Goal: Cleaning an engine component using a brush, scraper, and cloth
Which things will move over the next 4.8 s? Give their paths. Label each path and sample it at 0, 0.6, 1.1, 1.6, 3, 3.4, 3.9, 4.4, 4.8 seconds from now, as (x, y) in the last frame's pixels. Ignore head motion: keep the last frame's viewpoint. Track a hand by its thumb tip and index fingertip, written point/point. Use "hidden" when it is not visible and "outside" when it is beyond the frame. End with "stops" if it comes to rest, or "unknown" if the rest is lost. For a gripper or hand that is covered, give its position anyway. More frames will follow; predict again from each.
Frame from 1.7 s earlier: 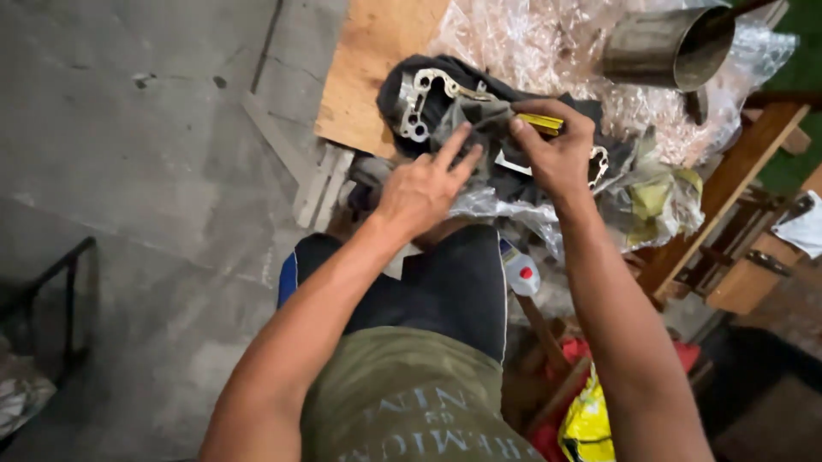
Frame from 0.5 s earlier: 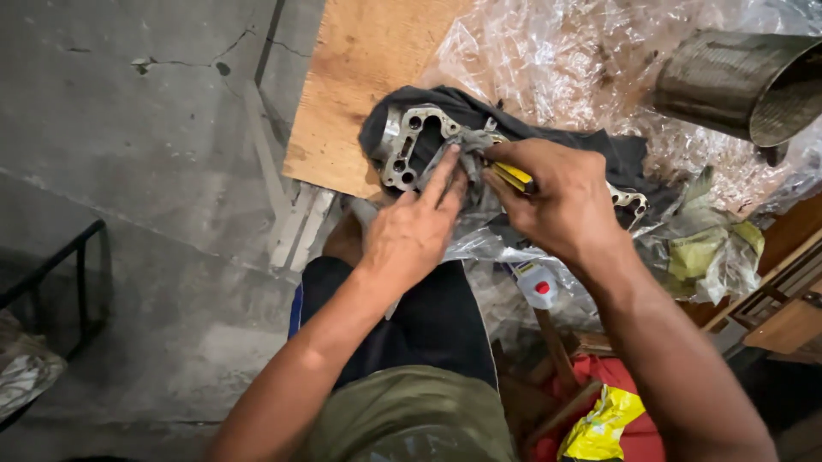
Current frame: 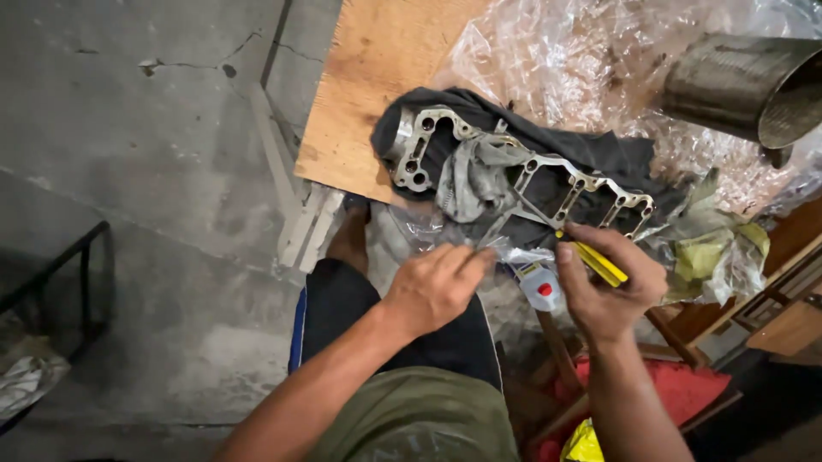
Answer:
grey cleaning rag: (475, 180) (479, 194) (480, 183) (484, 181) (469, 208) (461, 200) (466, 188) (405, 140) (419, 153)
yellow-handled screwdriver: (572, 244) (550, 250) (518, 217) (520, 184) (554, 242) (512, 221) (508, 189) (520, 234) (472, 202)
left hand: (485, 265)/(490, 252) (472, 242)/(465, 231) (460, 217)/(461, 188) (458, 210)/(464, 178) (436, 224)/(442, 197) (439, 226)/(441, 199) (455, 223)/(456, 202) (403, 196)/(403, 181) (429, 212)/(425, 198)
right hand: (553, 243)/(565, 233) (538, 254)/(544, 244) (499, 215)/(497, 200) (494, 187)/(494, 166) (536, 239)/(538, 229) (493, 218)/(490, 206) (479, 186)/(478, 174) (505, 225)/(516, 211) (450, 191)/(446, 185)

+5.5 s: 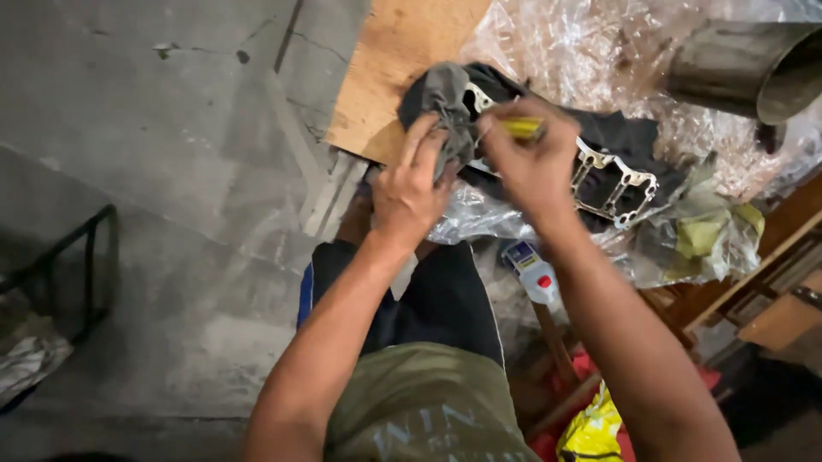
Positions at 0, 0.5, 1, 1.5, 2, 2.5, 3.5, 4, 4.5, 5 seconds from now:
grey cleaning rag: (447, 115) (447, 106) (508, 202) (438, 213) (417, 181) (428, 154) (421, 143) (423, 143) (457, 202) (488, 191)
yellow-handled screwdriver: (507, 127) (493, 144) (604, 228) (568, 226) (509, 182) (538, 142) (493, 157) (488, 135) (555, 217) (572, 239)
left hand: (455, 167)/(447, 136) (454, 162)/(443, 142) (477, 235)/(484, 233) (442, 242)/(452, 226) (409, 204)/(411, 187) (425, 193)/(436, 164) (424, 158)/(429, 146) (424, 155)/(427, 147) (454, 215)/(459, 205) (488, 217)/(484, 214)
right hand: (477, 120)/(481, 115) (471, 132)/(468, 124) (615, 233)/(612, 234) (587, 230)/(576, 220) (497, 176)/(498, 168) (547, 131)/(539, 136) (509, 150)/(499, 152) (471, 141)/(465, 125) (573, 214)/(560, 211) (584, 245)/(576, 231)

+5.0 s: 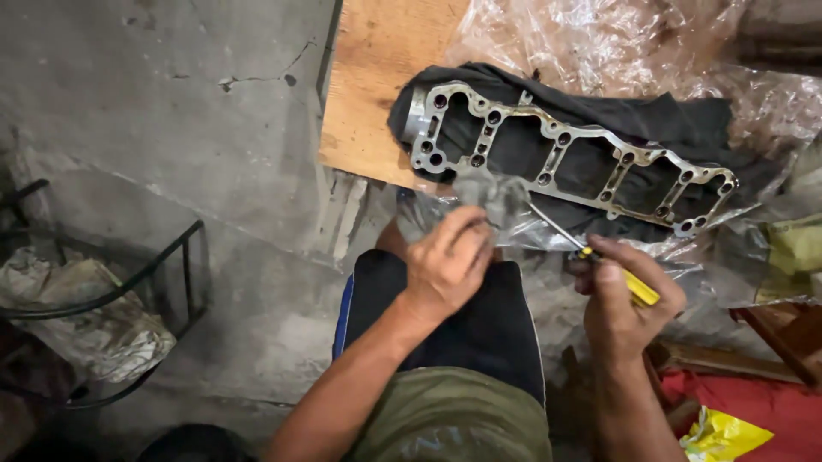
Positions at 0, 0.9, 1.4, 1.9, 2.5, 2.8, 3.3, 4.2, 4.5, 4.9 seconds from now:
grey cleaning rag: (488, 201) (466, 170) (456, 175) (458, 181) (460, 178) (455, 184) (483, 222) (529, 290) (474, 224) (461, 198)
yellow-handled screwdriver: (591, 254) (537, 218) (494, 213) (537, 145) (548, 163) (573, 190) (612, 233) (667, 257) (578, 216) (549, 181)
left hand: (489, 230)/(483, 227) (459, 200)/(472, 169) (461, 196)/(466, 167) (444, 173)/(448, 163) (447, 168)/(449, 162) (445, 178)/(449, 169) (488, 229)/(490, 222) (520, 296)/(515, 288) (485, 219)/(469, 201) (478, 197)/(461, 173)
right hand: (605, 263)/(598, 244) (521, 227)/(515, 209) (495, 221)/(488, 211) (539, 122)/(542, 140) (526, 161)/(536, 153) (511, 209)/(523, 240) (641, 230)/(617, 225) (668, 266)/(670, 239) (568, 216)/(573, 199) (548, 171)/(543, 168)

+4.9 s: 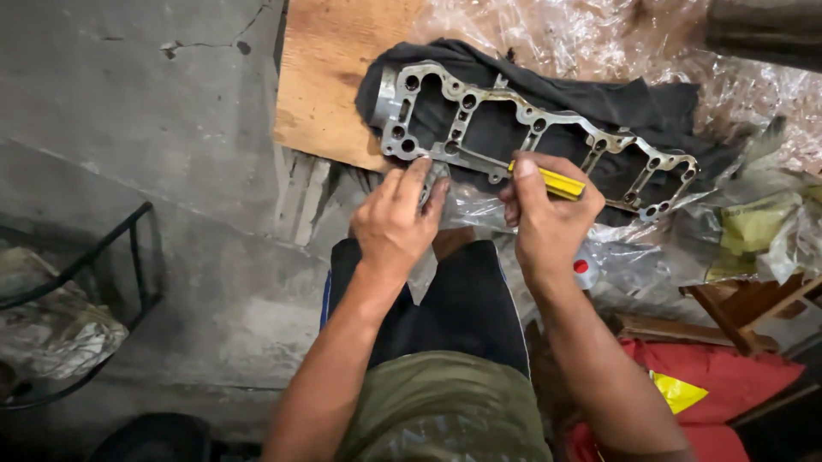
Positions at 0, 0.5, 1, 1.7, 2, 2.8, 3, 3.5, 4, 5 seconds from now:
grey cleaning rag: (430, 186) (433, 172) (428, 177) (432, 170) (433, 179) (432, 175) (429, 180) (436, 184) (458, 201) (447, 164)
yellow-handled screwdriver: (520, 169) (521, 142) (517, 159) (513, 179) (493, 190) (473, 164) (520, 153) (519, 213) (582, 238) (515, 187)
left hand: (448, 184)/(429, 160) (444, 166)/(432, 153) (438, 168)/(426, 156) (441, 164)/(430, 157) (441, 164)/(429, 154) (444, 168)/(425, 166) (441, 164)/(428, 160) (445, 165)/(430, 164) (432, 193)/(421, 159) (446, 158)/(416, 130)
right hand: (519, 160)/(514, 155) (505, 134)/(509, 135) (480, 164)/(474, 177) (519, 183)/(517, 163) (479, 198)/(475, 179) (444, 170)/(460, 162) (519, 141)/(517, 156) (503, 202)/(513, 185) (611, 243)/(592, 226) (499, 183)/(494, 168)

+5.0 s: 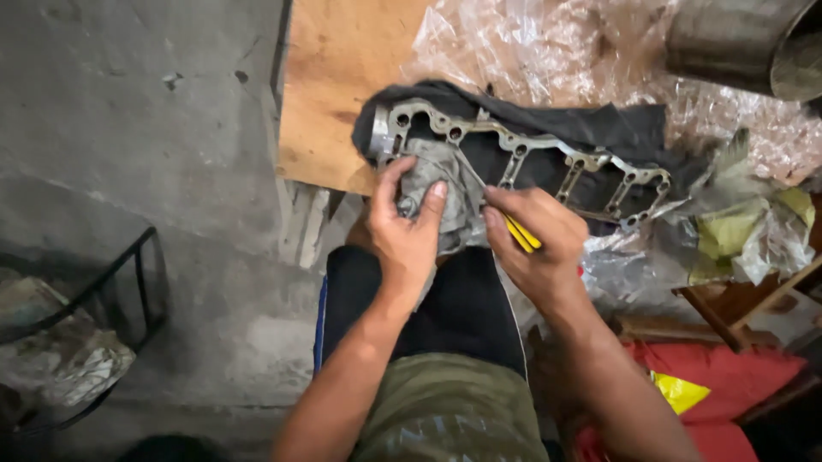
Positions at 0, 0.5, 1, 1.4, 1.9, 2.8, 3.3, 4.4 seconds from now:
grey cleaning rag: (439, 190) (423, 178) (427, 193) (432, 215) (423, 233) (439, 198) (442, 200) (444, 201)
yellow-handled screwdriver: (501, 212) (464, 190) (488, 215) (509, 237) (507, 280) (483, 225) (481, 213) (494, 205)
left hand: (438, 184)/(410, 160) (439, 184)/(416, 155) (442, 194)/(417, 161) (428, 210)/(403, 200) (441, 233)/(404, 197) (424, 193)/(403, 190) (446, 202)/(431, 170) (436, 190)/(424, 171)
right hand: (486, 209)/(481, 196) (461, 192)/(456, 175) (460, 189)/(465, 200) (494, 236)/(499, 224) (502, 280)/(503, 271) (470, 218)/(464, 208) (479, 218)/(473, 221) (477, 203)/(470, 195)

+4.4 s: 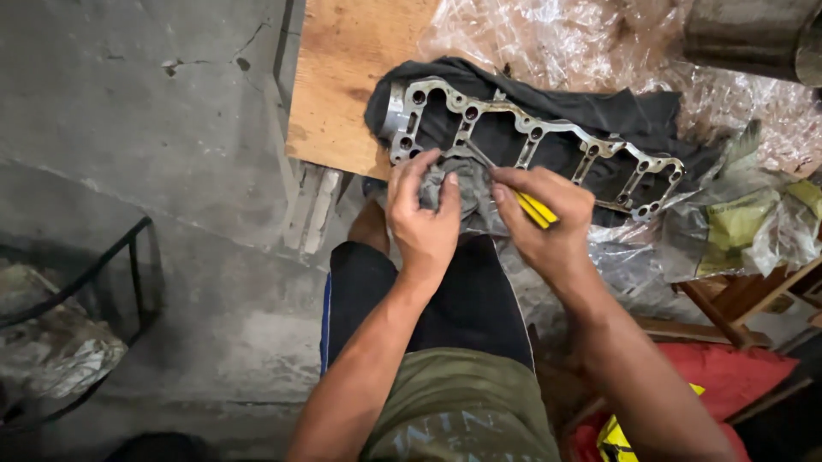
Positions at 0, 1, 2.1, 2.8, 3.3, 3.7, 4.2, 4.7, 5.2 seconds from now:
grey cleaning rag: (456, 186) (447, 178) (451, 196) (449, 199) (450, 204) (469, 265) (546, 285) (653, 347) (570, 193)
yellow-handled screwdriver: (509, 187) (497, 190) (501, 213) (503, 163) (518, 161) (578, 255) (582, 279) (798, 391) (688, 223)
left hand: (448, 175)/(436, 154) (448, 175)/(436, 147) (438, 199)/(432, 181) (441, 209)/(425, 163) (439, 209)/(429, 159) (478, 277)/(484, 250) (565, 331)/(584, 315) (637, 411)/(628, 396) (542, 242)/(513, 264)
right hand: (492, 186)/(485, 177) (471, 187)/(463, 178) (490, 219)/(484, 199) (486, 172)/(469, 167) (495, 157)/(493, 158) (616, 278)/(591, 248) (572, 292)/(576, 245) (753, 385)/(775, 371) (634, 206)/(668, 186)

